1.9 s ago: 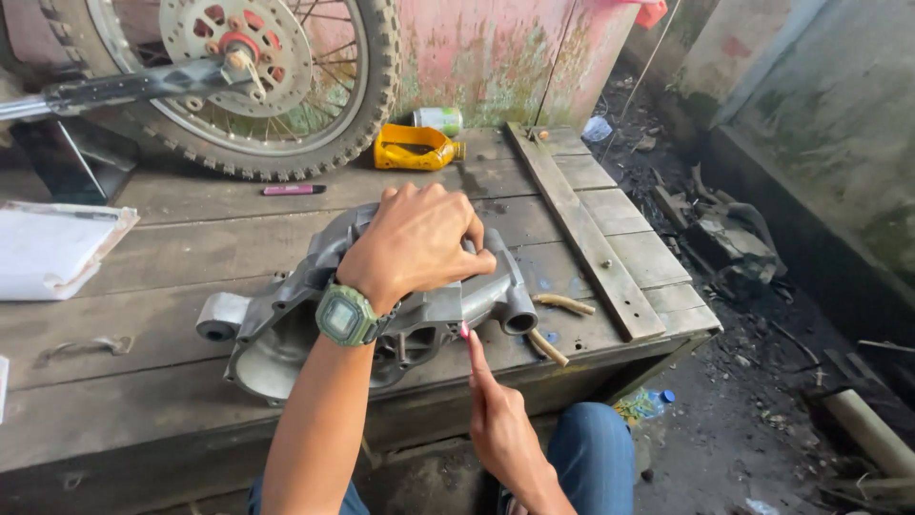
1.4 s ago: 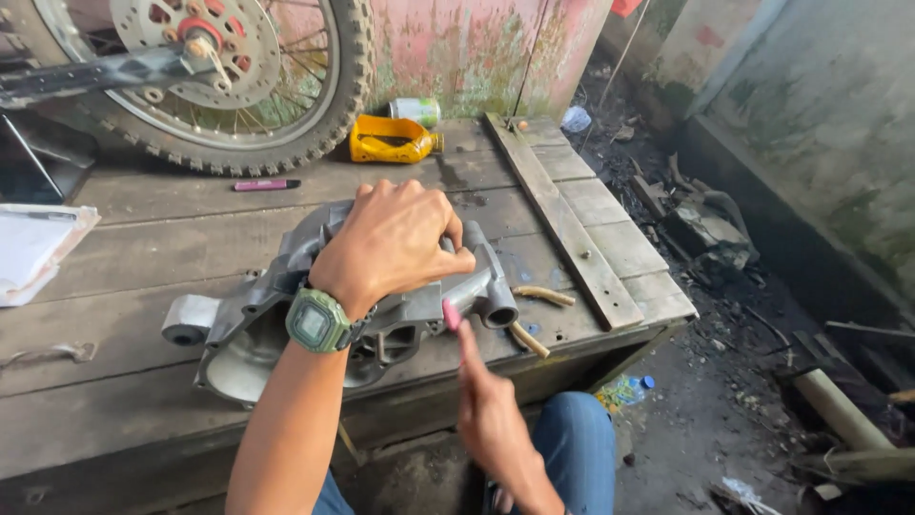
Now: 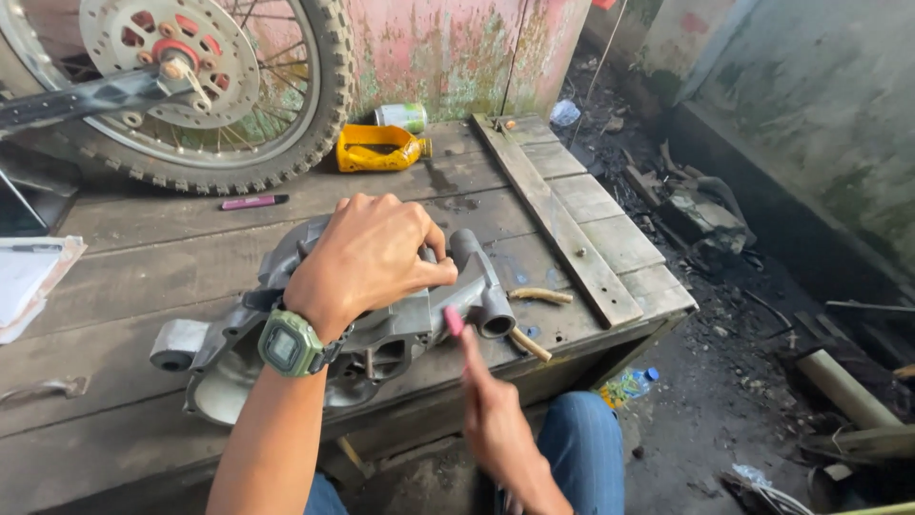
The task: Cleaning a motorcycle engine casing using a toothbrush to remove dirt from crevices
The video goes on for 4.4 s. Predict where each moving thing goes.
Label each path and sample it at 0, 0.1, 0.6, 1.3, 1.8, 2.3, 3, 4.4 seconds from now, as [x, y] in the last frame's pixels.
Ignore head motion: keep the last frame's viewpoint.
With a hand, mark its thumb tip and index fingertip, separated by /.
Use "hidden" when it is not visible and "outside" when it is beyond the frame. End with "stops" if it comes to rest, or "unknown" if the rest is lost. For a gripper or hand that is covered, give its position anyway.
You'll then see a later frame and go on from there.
pink toothbrush: [456, 325] [440, 350] [443, 345] [461, 319] [456, 322] [452, 332] [442, 338] [439, 349]
right hand: [466, 372]/[463, 323] [454, 398]/[449, 345] [457, 395]/[452, 342] [474, 370]/[473, 320] [469, 373]/[469, 324] [464, 382]/[464, 333] [455, 392]/[452, 338] [446, 392]/[446, 343]

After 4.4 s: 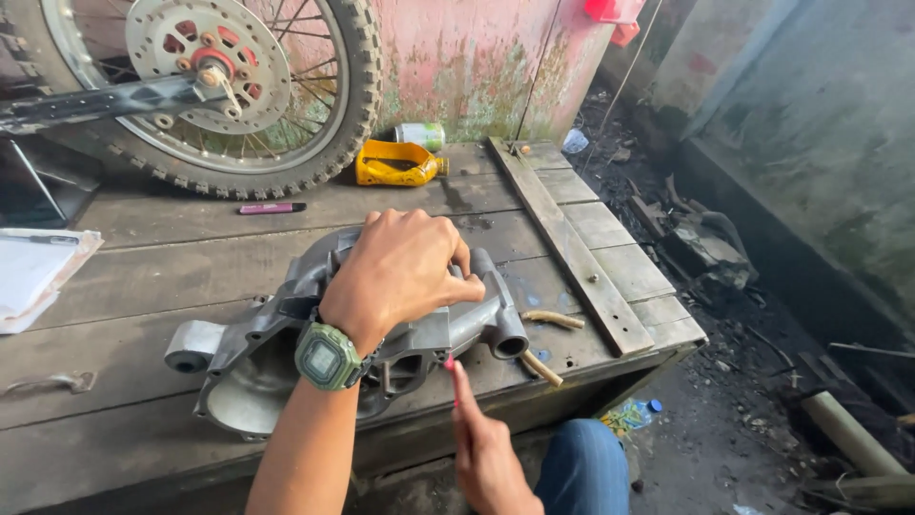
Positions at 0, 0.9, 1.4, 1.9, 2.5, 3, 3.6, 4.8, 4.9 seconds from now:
pink toothbrush: [450, 366] [469, 340] [456, 354] [451, 365] [470, 343] [448, 369] [475, 334] [529, 299] [505, 312]
grey metal engine casing: [352, 329] [355, 332] [351, 330] [355, 332] [355, 331] [356, 328] [357, 331] [359, 344] [369, 345]
left hand: [471, 289]/[462, 284] [474, 288]/[459, 288] [473, 287]/[455, 287] [468, 289]/[461, 290] [476, 287]/[463, 287] [471, 289]/[460, 289] [471, 292]/[462, 291] [498, 335]/[475, 343] [501, 325]/[479, 337]
right hand: [456, 411]/[458, 360] [479, 390]/[478, 341] [470, 408]/[464, 351] [461, 411]/[457, 362] [481, 394]/[478, 345] [461, 416]/[457, 365] [492, 388]/[490, 336] [554, 280]/[563, 295] [527, 290]/[522, 293]

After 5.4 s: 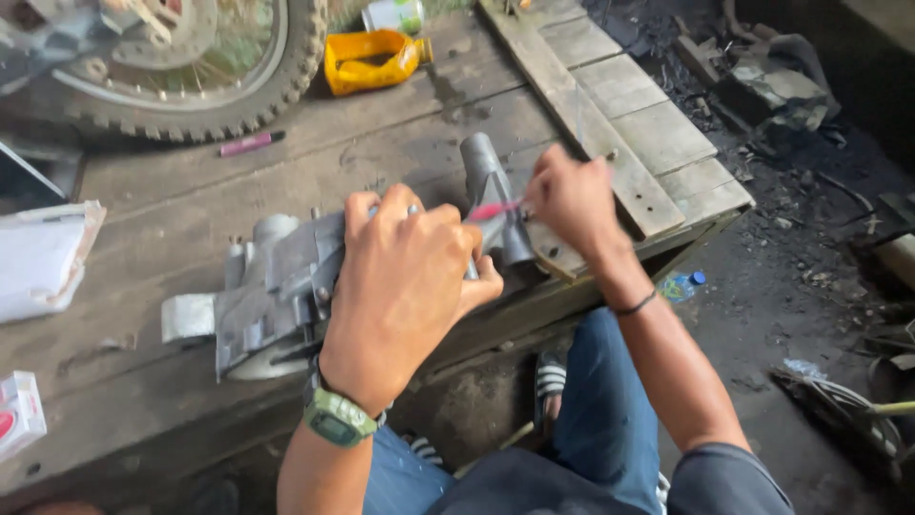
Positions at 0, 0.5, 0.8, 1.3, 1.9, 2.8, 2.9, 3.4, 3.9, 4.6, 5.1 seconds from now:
pink toothbrush: [518, 203] [525, 194] [516, 210] [513, 268] [487, 270] [482, 293] [481, 298] [477, 301] [463, 309] [477, 291] [478, 289]
grey metal engine casing: [340, 283] [342, 272] [340, 268] [335, 263] [331, 259] [338, 269] [337, 269] [331, 268] [327, 265] [338, 263] [341, 260]
left hand: [479, 257]/[459, 269] [475, 251]/[460, 258] [456, 227]/[444, 238] [441, 209]/[432, 210] [432, 203]/[434, 210] [430, 200]/[426, 212] [430, 199]/[428, 210] [432, 198]/[428, 210] [432, 200]/[428, 203] [434, 200]/[428, 212] [434, 200]/[427, 211]
right hand: [548, 178]/[542, 181] [553, 170]/[546, 176] [531, 208]/[535, 186] [522, 286]/[526, 278] [504, 308]/[493, 273] [500, 319]/[496, 331] [500, 322]/[492, 329] [494, 326]/[484, 324] [474, 315]/[491, 340] [486, 306]/[480, 325] [484, 298]/[470, 301]

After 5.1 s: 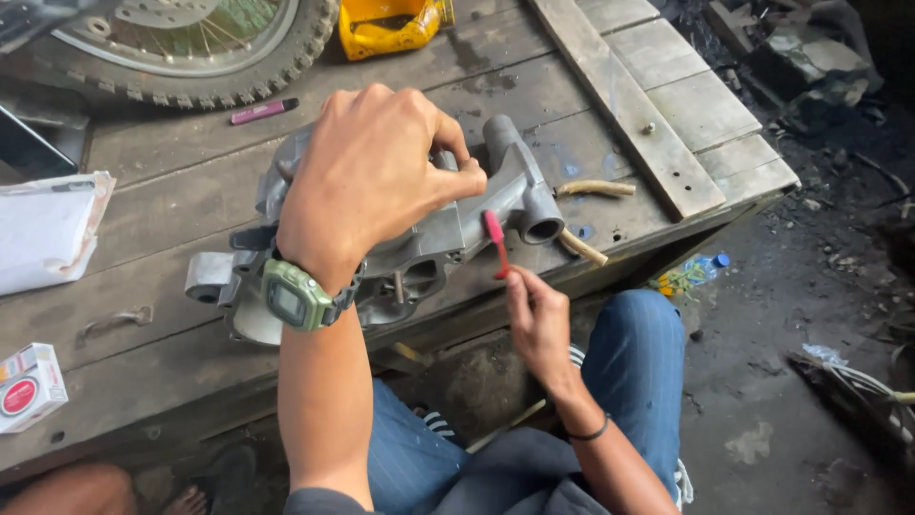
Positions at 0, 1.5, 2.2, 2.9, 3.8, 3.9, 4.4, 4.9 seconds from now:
pink toothbrush: [505, 266] [469, 288] [462, 294] [500, 242] [488, 251] [495, 240] [529, 188] [527, 210]
grey metal engine casing: [370, 233] [394, 222] [389, 232] [389, 237] [390, 241] [390, 244] [390, 255] [385, 257]
left hand: [471, 169]/[462, 181] [472, 166]/[467, 177] [466, 168]/[464, 180] [514, 210]/[479, 204] [505, 214]/[485, 211] [512, 223]/[491, 220] [512, 228]/[495, 239] [525, 233]/[503, 239]
right hand: [512, 276]/[496, 278] [473, 295]/[456, 319] [473, 302]/[457, 324] [544, 313]/[517, 250] [536, 299]/[505, 247] [551, 301]/[508, 241] [578, 245]/[544, 196] [590, 255]/[542, 207]

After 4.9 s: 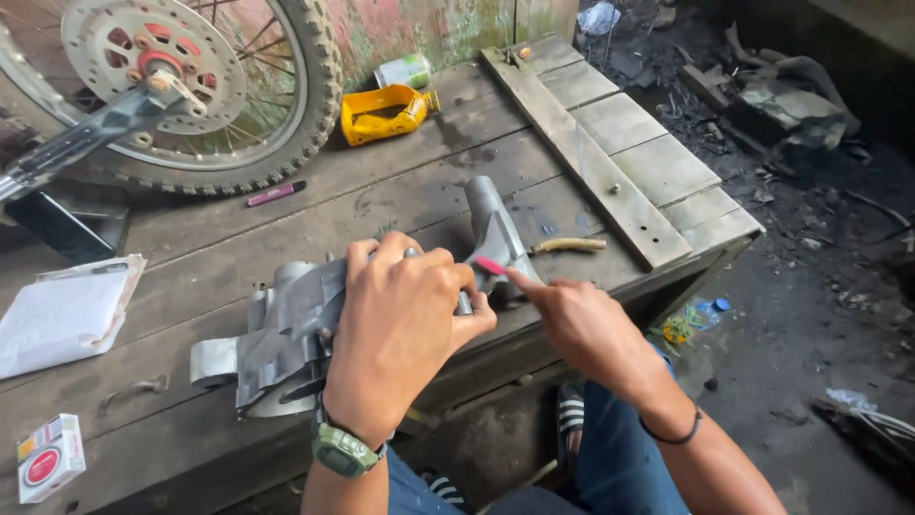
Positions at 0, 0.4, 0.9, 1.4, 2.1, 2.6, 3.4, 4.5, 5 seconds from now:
pink toothbrush: [495, 269] [491, 261] [510, 241] [499, 231] [497, 218] [515, 224] [490, 263] [467, 280] [467, 283]
grey metal engine casing: [355, 319] [355, 314] [372, 301] [374, 303] [367, 298] [361, 298] [364, 299] [364, 298] [378, 290]
left hand: [477, 292]/[460, 298] [465, 289]/[454, 298] [465, 295]/[458, 302] [467, 299]/[457, 308] [469, 293]/[457, 304] [467, 290]/[452, 298] [465, 290]/[446, 302] [459, 284]/[454, 283] [468, 292]/[460, 292]
right hand: [554, 307]/[509, 266] [559, 304]/[502, 257] [574, 282]/[521, 238] [535, 263]/[509, 227] [539, 257]/[503, 212] [573, 267]/[527, 221] [546, 312]/[506, 263] [530, 327]/[479, 276] [488, 334]/[469, 306]

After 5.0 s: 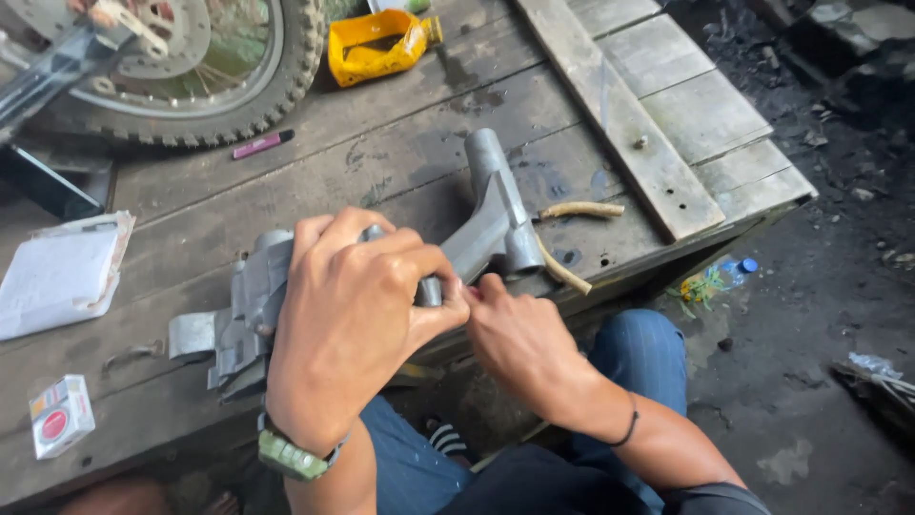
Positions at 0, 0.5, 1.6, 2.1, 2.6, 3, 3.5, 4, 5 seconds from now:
pink toothbrush: [460, 260] [460, 263] [538, 211] [492, 217] [471, 243] [496, 223] [486, 242] [470, 244] hidden
grey metal engine casing: [343, 286] [351, 287] [347, 299] [338, 296] [334, 301] [332, 312] [338, 310] stops
left hand: [449, 287]/[439, 288] [446, 288]/[437, 294] [437, 285]/[430, 285] [439, 285]/[436, 286] [440, 279]/[431, 283] [436, 273]/[433, 281] [439, 279]/[430, 285] [432, 275]/[428, 278] [426, 254]/[417, 256]
right hand: [481, 315]/[462, 284] [532, 319]/[480, 264] [555, 214]/[573, 228] [505, 186]/[512, 181] [495, 206]/[497, 207] [518, 192]/[528, 196] [501, 209]/[512, 211] [485, 232]/[504, 221] [490, 322]/[438, 278]

